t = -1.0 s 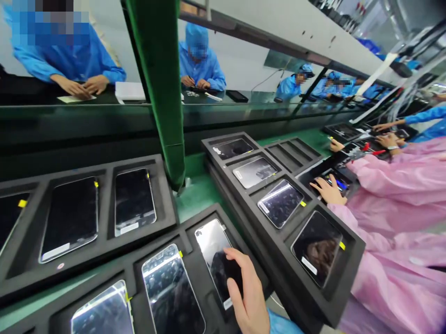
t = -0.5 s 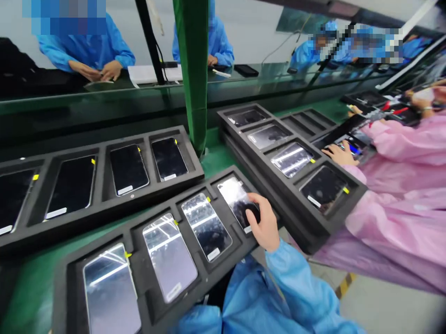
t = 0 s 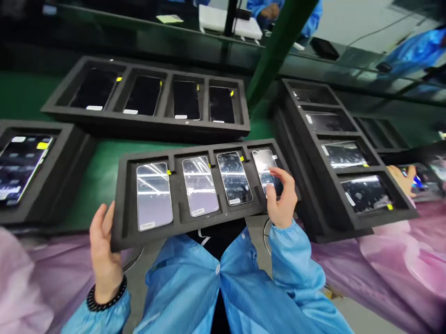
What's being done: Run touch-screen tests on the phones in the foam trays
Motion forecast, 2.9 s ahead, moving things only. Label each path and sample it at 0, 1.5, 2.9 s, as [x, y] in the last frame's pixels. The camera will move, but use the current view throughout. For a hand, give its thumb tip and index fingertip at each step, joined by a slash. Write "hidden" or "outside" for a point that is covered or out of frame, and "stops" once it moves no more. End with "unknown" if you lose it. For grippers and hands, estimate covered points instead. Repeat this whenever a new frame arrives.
black foam tray with four phones: [201, 188] [217, 181] [217, 181]
right hand: [269, 184]/[271, 169] [214, 195]/[205, 188] [215, 181]/[209, 176]

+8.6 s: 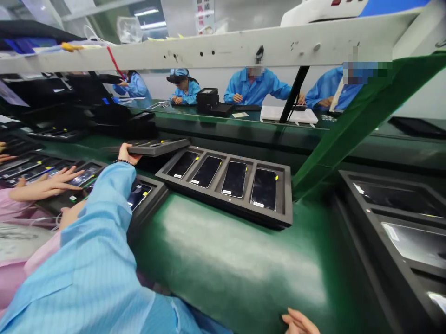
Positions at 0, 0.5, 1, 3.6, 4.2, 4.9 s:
black foam tray with four phones: [408, 241] [408, 241] [408, 241] [230, 273] [238, 274] [238, 274]

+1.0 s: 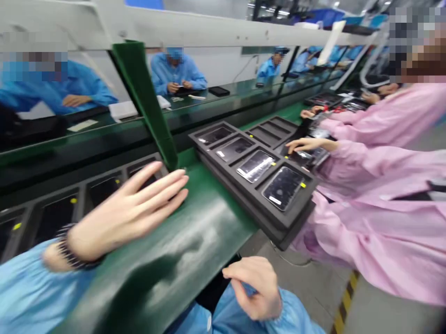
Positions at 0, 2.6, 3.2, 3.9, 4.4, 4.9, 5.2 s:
black foam tray with four phones: [249, 161] [147, 274] stops
right hand: [235, 271]/[223, 269] [238, 239]/[229, 226] [233, 234]/[219, 231] [228, 227]/[213, 226] [225, 241]/[215, 237] [220, 235]/[210, 230] [220, 223]/[210, 206]

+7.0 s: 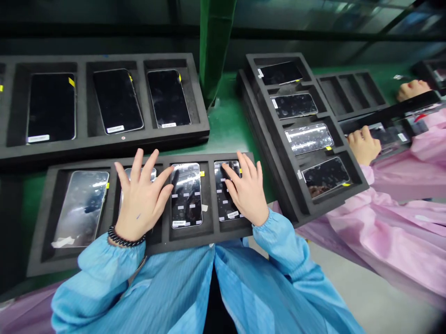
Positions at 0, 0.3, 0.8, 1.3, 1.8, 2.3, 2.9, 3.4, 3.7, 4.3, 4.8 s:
left hand: [169, 184]/[176, 168] [168, 184]/[175, 167] [181, 183]/[185, 167] [190, 185]/[195, 165] [172, 202]/[178, 182] [175, 212]/[180, 185] [178, 215]/[183, 189] [177, 211]/[182, 186] [175, 208]/[179, 183] [194, 214]/[202, 190] [172, 217]/[177, 192]
right hand: [228, 179]/[222, 165] [225, 178]/[222, 164] [238, 178]/[235, 163] [239, 185]/[233, 172] [229, 194]/[222, 180] [224, 205]/[218, 190] [231, 205]/[225, 191] [235, 204]/[230, 190] [239, 205]/[233, 192] [246, 211]/[237, 205] [229, 213]/[223, 203]

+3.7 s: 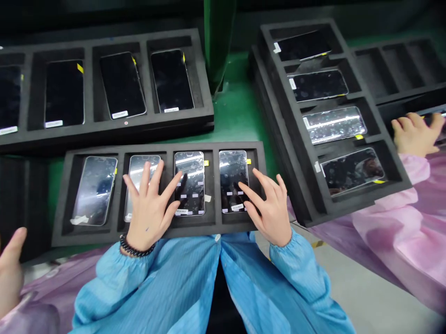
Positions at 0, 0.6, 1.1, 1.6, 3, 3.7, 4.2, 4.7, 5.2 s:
left hand: [178, 197]/[182, 173] [197, 204]/[205, 181] [175, 206]/[181, 182] [186, 223]/[193, 195] [188, 251]/[202, 213] [166, 248]/[180, 209] [170, 214]/[184, 183] [171, 194]/[176, 179] [171, 204]/[173, 197]
right hand: [245, 199]/[238, 185] [252, 206]/[242, 198] [234, 206]/[228, 195] [232, 215]/[225, 207] [242, 220]/[232, 212] [236, 226]/[225, 212] [260, 205]/[247, 202] [231, 214]/[223, 177] [225, 208]/[218, 184]

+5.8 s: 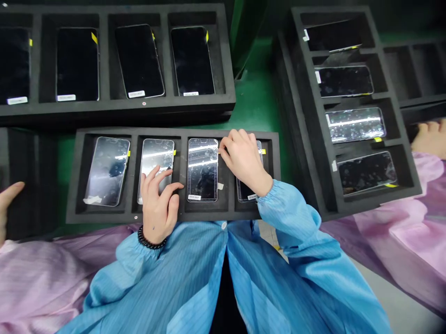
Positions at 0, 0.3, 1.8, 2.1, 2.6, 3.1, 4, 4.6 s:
left hand: [175, 195]/[184, 187] [173, 193]/[184, 185] [218, 158]/[221, 144] [209, 159]/[207, 145] [203, 160]/[202, 146] [204, 177]/[204, 157] [208, 213]/[197, 187] [205, 230]/[196, 199]
right hand: [222, 144]/[222, 151] [224, 144]/[224, 151] [240, 155]/[236, 147] [255, 153]/[252, 146] [262, 152]/[258, 145] [262, 167]/[258, 158] [265, 201]/[260, 191] [267, 209]/[260, 201]

